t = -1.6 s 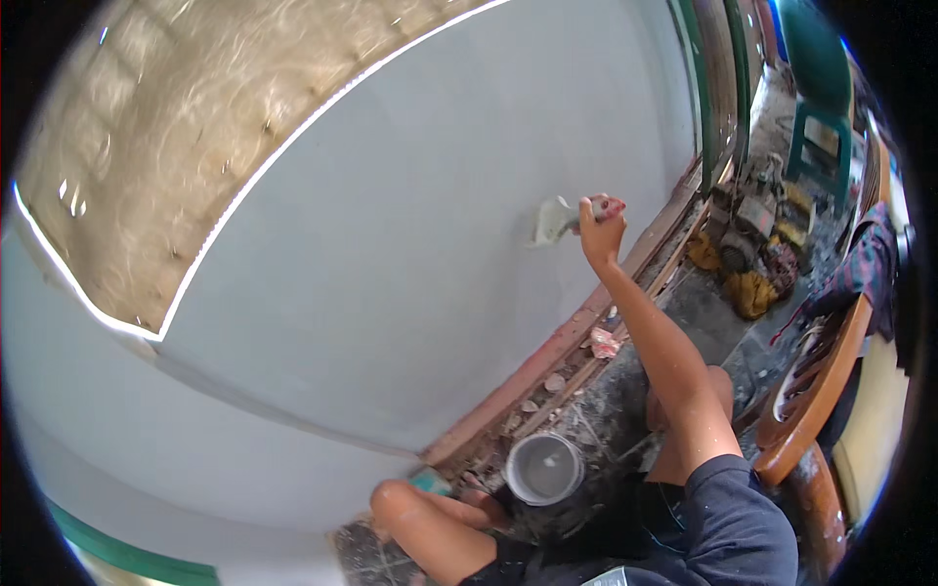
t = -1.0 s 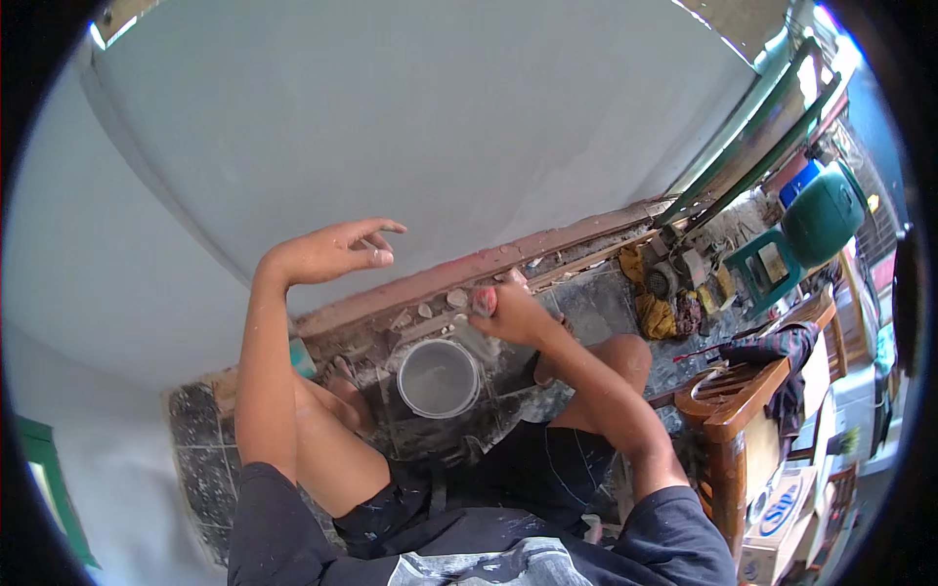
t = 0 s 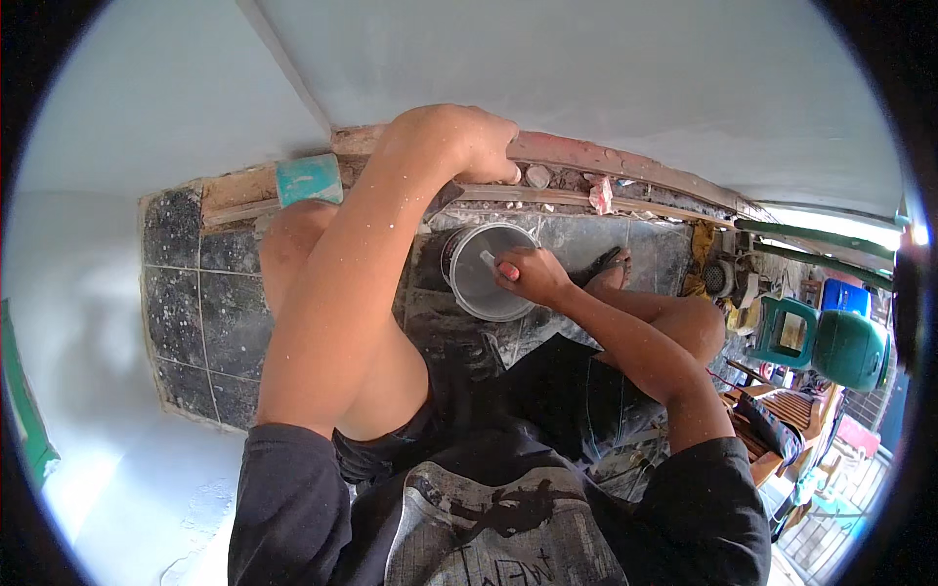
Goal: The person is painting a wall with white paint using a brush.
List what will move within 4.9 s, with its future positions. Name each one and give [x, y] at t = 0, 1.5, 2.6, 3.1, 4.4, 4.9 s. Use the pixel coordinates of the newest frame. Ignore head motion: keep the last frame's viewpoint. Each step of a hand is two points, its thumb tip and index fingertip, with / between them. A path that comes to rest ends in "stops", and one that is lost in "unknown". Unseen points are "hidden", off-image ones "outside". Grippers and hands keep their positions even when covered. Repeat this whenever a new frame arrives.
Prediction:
wide paintbrush with red-tipped handle: [498, 270] [501, 269] [525, 258] [508, 270] [511, 262] [511, 259]
right hand: [500, 279]/[502, 266] [504, 277]/[505, 261] [538, 261]/[541, 252] [518, 284]/[519, 269] [517, 286]/[509, 270] [515, 267]/[512, 253]

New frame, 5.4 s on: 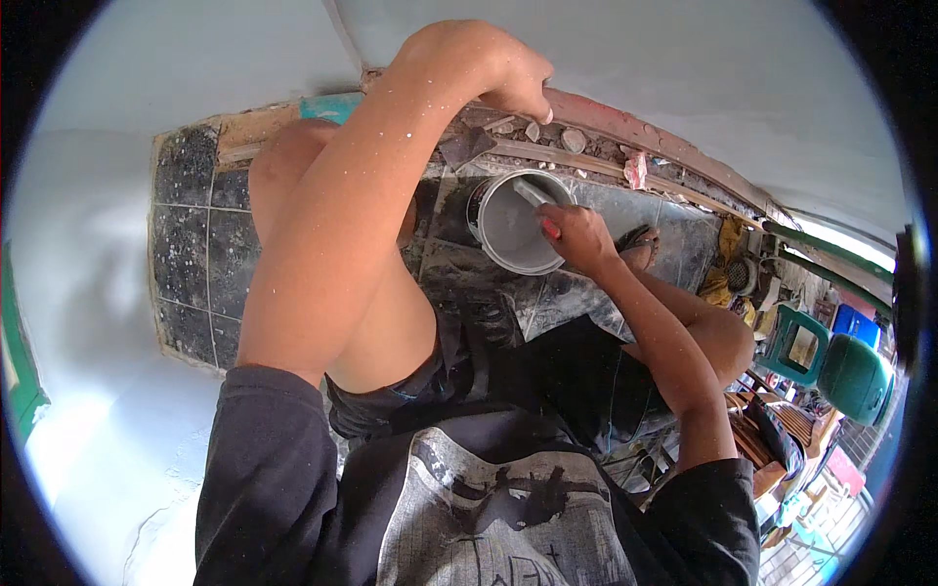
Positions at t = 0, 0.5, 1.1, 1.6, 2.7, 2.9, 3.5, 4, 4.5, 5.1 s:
wide paintbrush with red-tipped handle: [541, 207] [541, 208] [534, 214] [553, 204] [611, 229] [609, 231] [585, 232] stops
left hand: [533, 114]/[521, 79] [536, 115]/[523, 78] [533, 116]/[525, 80] [529, 108]/[523, 75] [516, 122]/[512, 86] [515, 124]/[512, 89] [521, 141]/[522, 105] [517, 131]/[517, 95] [522, 134]/[511, 100] [510, 134]/[502, 95]
right hand: [545, 228]/[541, 216] [547, 231]/[539, 216] [549, 230]/[542, 216] [575, 194]/[568, 191] [630, 230]/[628, 222] [630, 233]/[623, 224] [615, 236]/[609, 238] [613, 234]/[611, 236] [596, 235]/[603, 238] [596, 236]/[601, 236]

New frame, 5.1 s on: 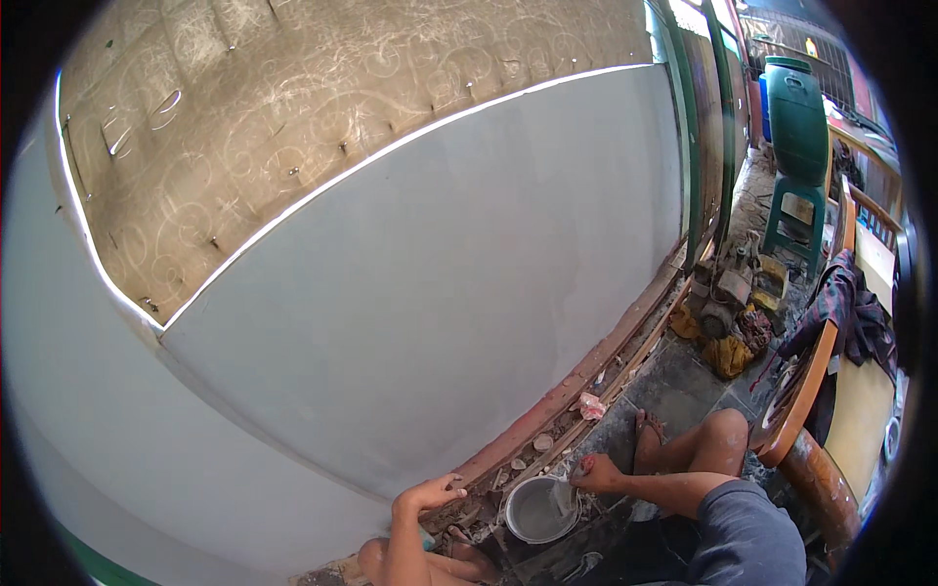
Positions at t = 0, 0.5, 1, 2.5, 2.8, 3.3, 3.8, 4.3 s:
wide paintbrush with red-tipped handle: [572, 483] [571, 472] [587, 174] [568, 145] [586, 152] [575, 204] [550, 189] [551, 190]
left hand: [467, 493]/[458, 477] [454, 488]/[449, 474] [382, 539]/[354, 528] [427, 558]/[394, 541] [427, 567]/[394, 551] [441, 582]/[405, 564] outside outside/[456, 572]
right hand: [571, 482]/[580, 476] [570, 465]/[581, 460] [605, 177]/[607, 181] [584, 146]/[588, 150] [597, 151]/[598, 153] [586, 196]/[589, 199] [569, 187]/[573, 189] [567, 190]/[572, 191]

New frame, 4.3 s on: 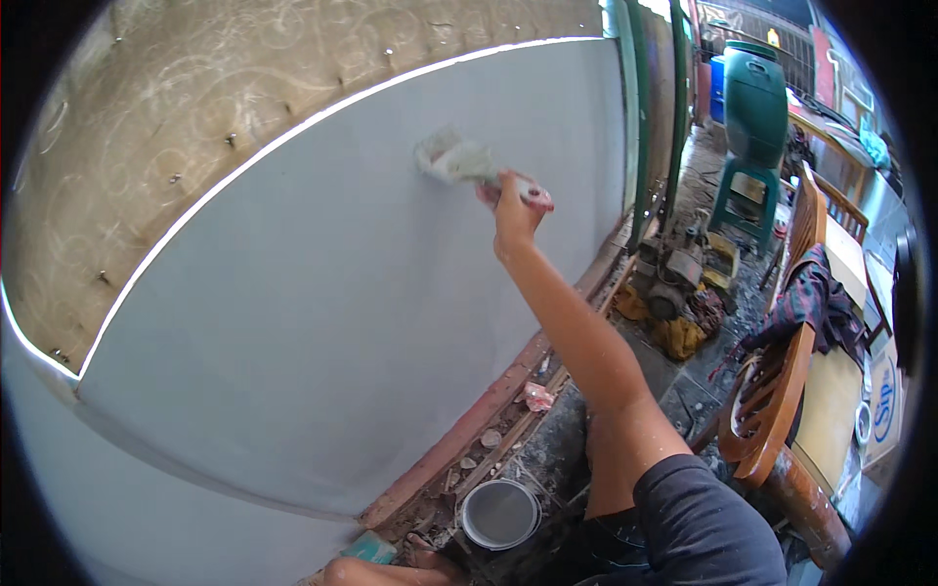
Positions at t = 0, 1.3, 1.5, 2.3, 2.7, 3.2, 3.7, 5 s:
wide paintbrush with red-tipped handle: [485, 171] [509, 121] [524, 205] [523, 276] [524, 292] [534, 346] [525, 294] [528, 262]
left hand: outside outside outside outside outside outside/[324, 585] outside/[316, 569] [357, 579]/[321, 562]
right hand: [505, 171]/[510, 172] [535, 127]/[539, 129] [545, 208]/[546, 208] [539, 279]/[535, 277] [545, 299]/[540, 296] [542, 341]/[541, 341] [543, 301]/[539, 300] [540, 254]/[537, 260]

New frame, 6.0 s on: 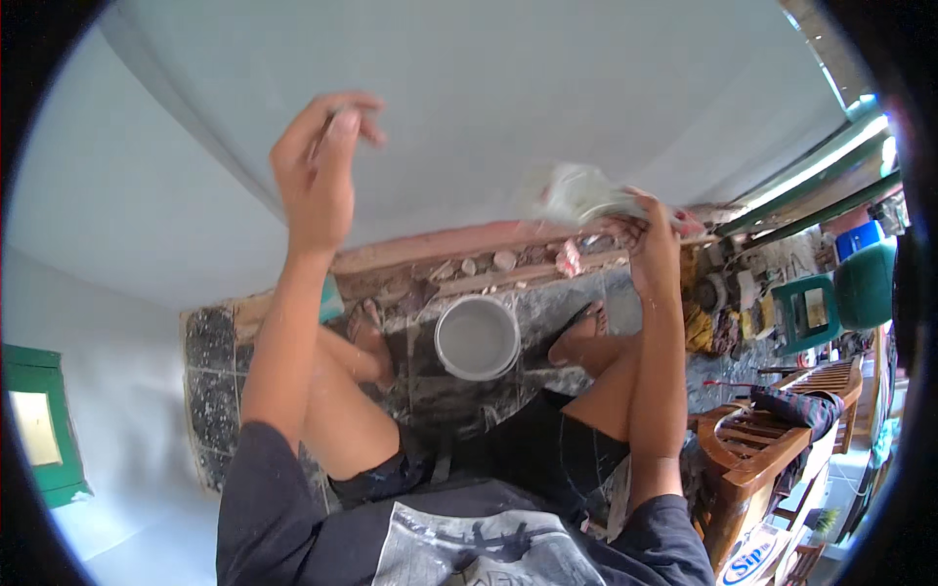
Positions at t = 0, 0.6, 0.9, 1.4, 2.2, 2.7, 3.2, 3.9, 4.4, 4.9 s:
wide paintbrush with red-tipped handle: [610, 204] [462, 330] [470, 335] [477, 322] [485, 327] [488, 330] [493, 332] [500, 329] [512, 336] [496, 331]
left hand: [347, 119]/[373, 113] [449, 172]/[443, 169] [434, 171]/[429, 169] [420, 173]/[410, 171] [426, 182]/[416, 179] [422, 179]/[411, 176] [420, 179]/[411, 178] [425, 183]/[416, 181] [425, 187]/[417, 184] [409, 177]/[402, 171]
right hand: [644, 195]/[627, 196] [468, 336]/[469, 330] [476, 339]/[474, 332] [478, 319]/[482, 307] [491, 326]/[502, 318] [496, 330]/[505, 321] [508, 326]/[521, 320] [515, 322]/[529, 317] [530, 341]/[546, 341] [510, 331]/[522, 331]

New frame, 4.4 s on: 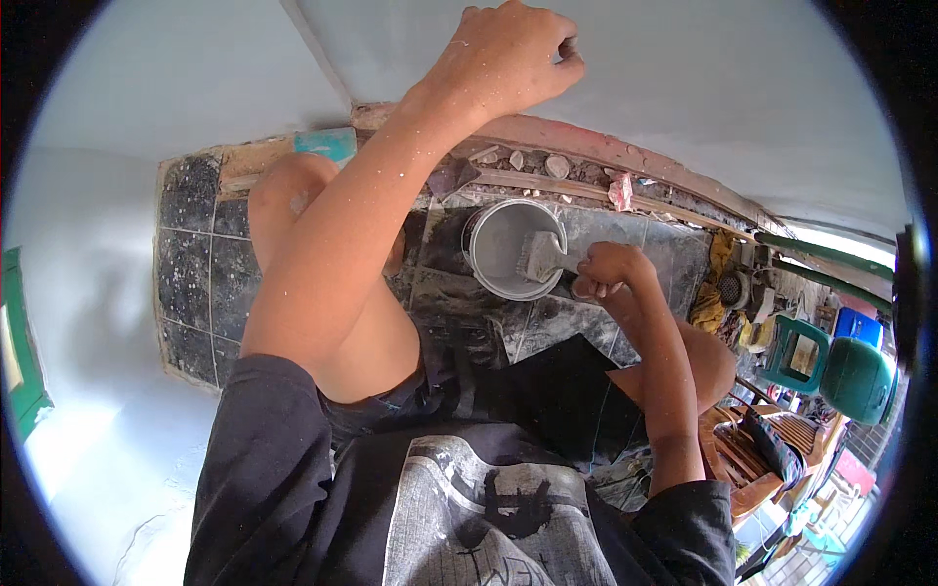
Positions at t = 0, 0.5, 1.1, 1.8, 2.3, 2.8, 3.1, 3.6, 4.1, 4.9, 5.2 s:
wide paintbrush with red-tipped handle: [558, 261] [542, 249] [543, 255] hidden hidden hidden hidden hidden hidden hidden [545, 217]
left hand: [567, 60]/[550, 50] [552, 38]/[536, 27] [525, 47]/[522, 36] [579, 63]/[569, 60] [565, 46]/[557, 51] [557, 30]/[557, 47] [550, 30]/[550, 49] [547, 27]/[548, 43] [546, 28]/[547, 44] [546, 29]/[552, 43] [539, 21]/[543, 38]
right hand: [578, 275]/[591, 280] [561, 256]/[569, 259] [551, 270]/[553, 264] [529, 167]/[527, 160] [532, 120]/[532, 114] [541, 112]/[543, 107] [541, 114]/[543, 110] [541, 128]/[544, 124] [540, 145]/[544, 143] [538, 211]/[542, 208] [554, 221]/[557, 216]

